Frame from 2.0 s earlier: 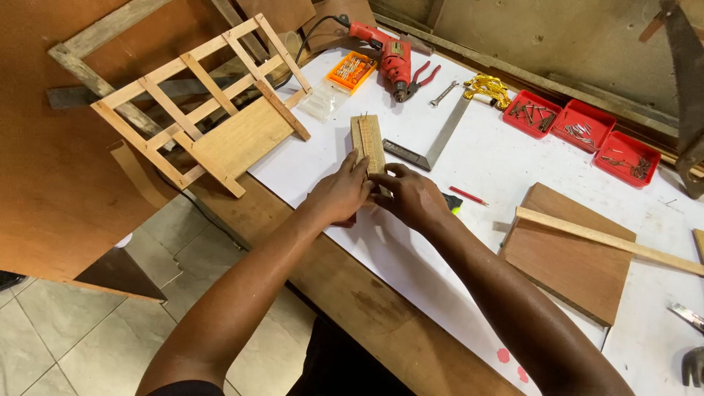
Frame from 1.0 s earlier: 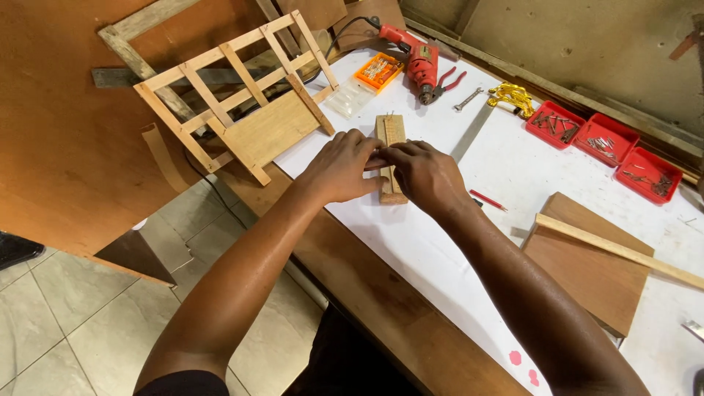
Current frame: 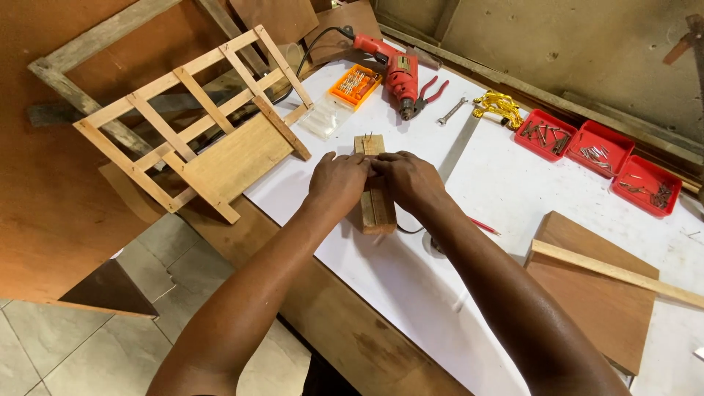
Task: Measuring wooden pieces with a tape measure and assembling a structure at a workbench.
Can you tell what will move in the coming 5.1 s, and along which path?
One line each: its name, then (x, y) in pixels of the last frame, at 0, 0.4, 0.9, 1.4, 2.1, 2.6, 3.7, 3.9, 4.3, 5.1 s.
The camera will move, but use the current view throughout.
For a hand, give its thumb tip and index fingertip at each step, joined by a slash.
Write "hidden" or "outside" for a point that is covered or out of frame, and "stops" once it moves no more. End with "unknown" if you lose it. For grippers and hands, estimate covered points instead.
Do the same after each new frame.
dark red sanding block: (372, 171) (375, 147) (376, 168) (380, 217) (373, 183) (375, 146) (372, 214) (370, 216) (372, 169) (372, 152)
left hand: (358, 175)/(363, 164) (357, 159)/(357, 160) (360, 176)/(360, 168) (363, 229)/(361, 217) (356, 197)/(352, 190) (359, 158)/(358, 156) (347, 234)/(343, 226) (350, 233)/(343, 228) (354, 189)/(348, 183) (354, 167)/(351, 162)
right hand: (378, 177)/(368, 162) (375, 151)/(367, 147) (383, 175)/(368, 160) (393, 225)/(376, 214) (382, 193)/(370, 185) (378, 152)/(366, 148) (387, 227)/(368, 212) (384, 228)/(367, 216) (378, 178)/(368, 171) (376, 161)/(363, 148)

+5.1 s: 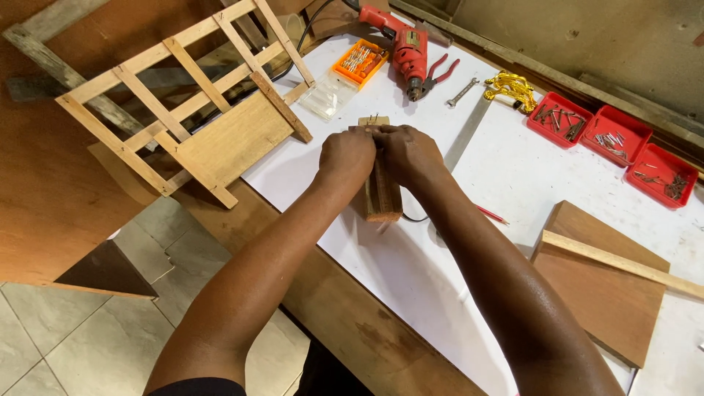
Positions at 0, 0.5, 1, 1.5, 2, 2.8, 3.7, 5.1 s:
dark red sanding block: (376, 139) (374, 190) (381, 237) (375, 171) (370, 131) (378, 211) (374, 164) (373, 220)
left hand: (356, 154)/(354, 148) (357, 203)/(352, 191) (357, 248)/(351, 232) (353, 187)/(348, 181) (350, 147)/(348, 136) (355, 226)/(348, 211) (354, 182)/(352, 173) (348, 235)/(349, 212)
right hand: (380, 148)/(366, 134) (376, 207)/(369, 193) (401, 248)/(372, 241) (382, 193)/(370, 173) (372, 140)/(363, 130) (395, 224)/(377, 212) (380, 177)/(368, 163) (394, 233)/(369, 217)

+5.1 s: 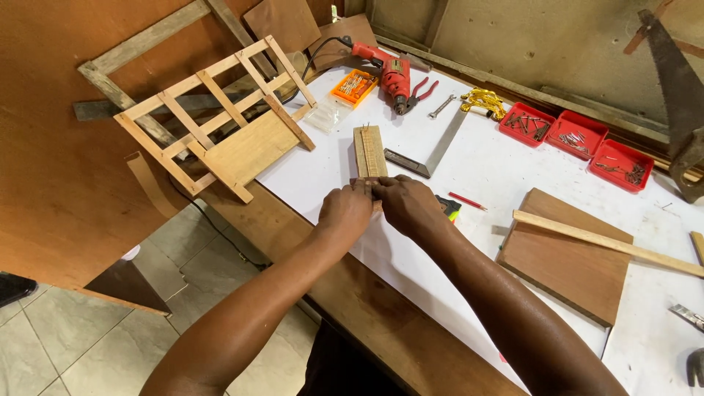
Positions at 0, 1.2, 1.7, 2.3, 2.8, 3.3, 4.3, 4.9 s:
dark red sanding block: (372, 189) (365, 128) (370, 159) (372, 204) (366, 154) (365, 129) (354, 203) (315, 190)
left hand: (352, 205)/(352, 187) (352, 144)/(347, 141) (354, 179)/(351, 162) (363, 219)/(356, 199) (351, 172)/(348, 163) (351, 146)/(348, 141) (335, 220)/(340, 196) (315, 200)/(305, 180)
right hand: (389, 196)/(369, 186) (368, 133)/(361, 133) (380, 177)/(364, 158) (388, 209)/(369, 204) (369, 163)/(360, 153) (367, 135)/(359, 128) (370, 212)/(356, 199) (319, 202)/(327, 195)

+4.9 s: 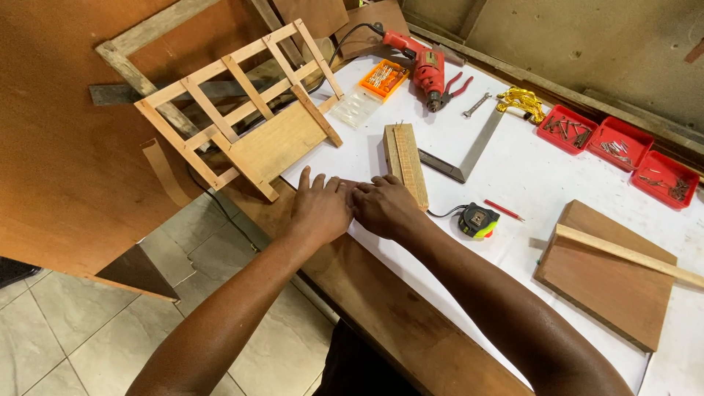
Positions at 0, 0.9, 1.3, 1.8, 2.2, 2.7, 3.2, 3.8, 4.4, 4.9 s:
short flat wooden strip: (408, 165) (416, 156) (417, 163) (423, 154) (422, 151) (419, 156) (433, 173) (584, 233) (602, 262) (600, 270)
dark red sanding block: (349, 195) (376, 198) stops
T-shaped wooden piece: (655, 264) (655, 264) (655, 264) (655, 264) (655, 264) (655, 264) (655, 264) (655, 264) (661, 259) (651, 241)
left hand: (348, 206)/(338, 183) (397, 175)/(402, 159) (396, 163)/(400, 155) (414, 163)/(416, 139) (409, 179)/(404, 135) (400, 166)/(403, 150) (416, 173)/(407, 174) (586, 225)/(579, 222) (587, 259)/(595, 247) (593, 275)/(596, 258)
right hand: (353, 208)/(360, 201) (412, 178)/(420, 176) (436, 160)/(433, 158) (438, 153)/(434, 151) (444, 149)/(437, 150) (440, 151)/(441, 140) (492, 167)/(493, 162) (616, 247)/(607, 233) (639, 275)/(639, 270) (641, 285)/(641, 280)

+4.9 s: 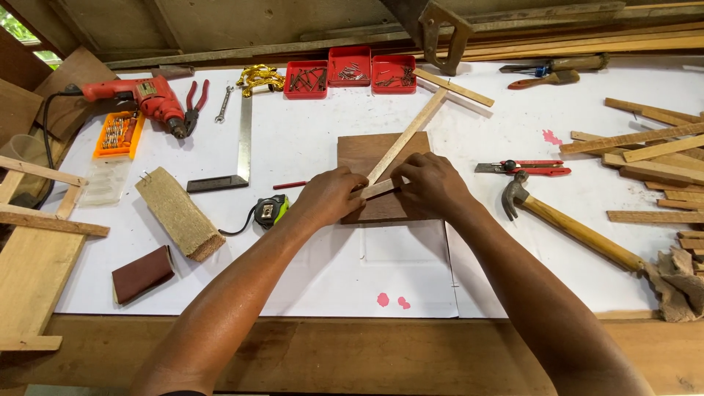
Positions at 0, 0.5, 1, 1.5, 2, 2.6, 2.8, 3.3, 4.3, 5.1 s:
short flat wooden strip: (377, 189) (371, 181) (363, 197) (367, 197) (370, 198) stops
black and neon yellow tape measure: (271, 210) (271, 210) (271, 210) (271, 210) (271, 210) (270, 186) (289, 175) (329, 175) (312, 167) (325, 175)
left hand: (364, 204)/(362, 186) (343, 198)/(355, 169) (357, 201)/(359, 190) (360, 200)/(363, 186) (286, 192)/(287, 174) (260, 205)/(267, 163) (276, 186)/(290, 163) (328, 182)/(331, 174) (314, 165)/(311, 164) (328, 176)/(326, 172)
right hand: (398, 187)/(397, 182) (384, 190)/(389, 181) (367, 209)/(370, 196) (376, 205)/(376, 189) (306, 192)/(303, 178) (270, 204)/(270, 167) (291, 191)/(297, 163) (381, 204)/(384, 203) (421, 220)/(424, 221) (403, 194)/(408, 199)

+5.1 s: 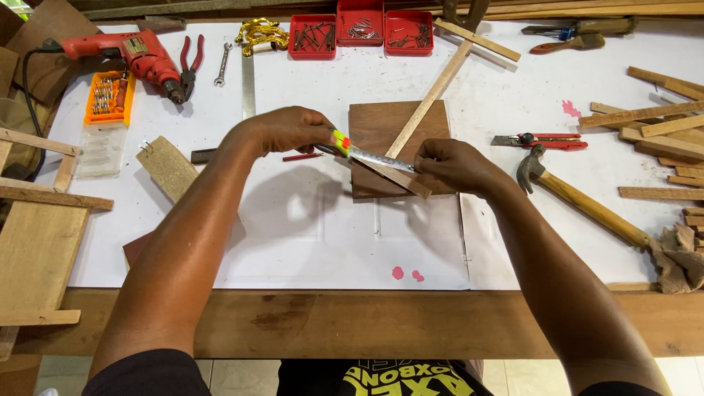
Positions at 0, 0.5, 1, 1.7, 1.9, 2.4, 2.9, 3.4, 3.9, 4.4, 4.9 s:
black and neon yellow tape measure: (333, 143) (361, 153) (358, 163) (366, 170) (364, 169) (278, 169) (270, 188) (261, 181) (251, 174) stops
left hand: (339, 145)/(334, 140) (368, 161)/(356, 148) (369, 169)/(352, 160) (378, 179)/(355, 169) (376, 178)/(354, 166) (288, 191)/(272, 150) (270, 212)/(264, 169) (383, 97)/(383, 74) (406, 6)/(403, 11) (397, 20)/(396, 23) (387, 97)/(390, 83)
right hand: (418, 166)/(422, 171) (378, 135)/(375, 135) (411, 93)/(408, 92) (426, 87)/(420, 86) (421, 86)/(416, 84) (296, 160)/(290, 152) (274, 189)/(266, 172) (393, 89)/(390, 80) (425, 4)/(424, 3) (411, 22)/(418, 10) (405, 94)/(404, 77)

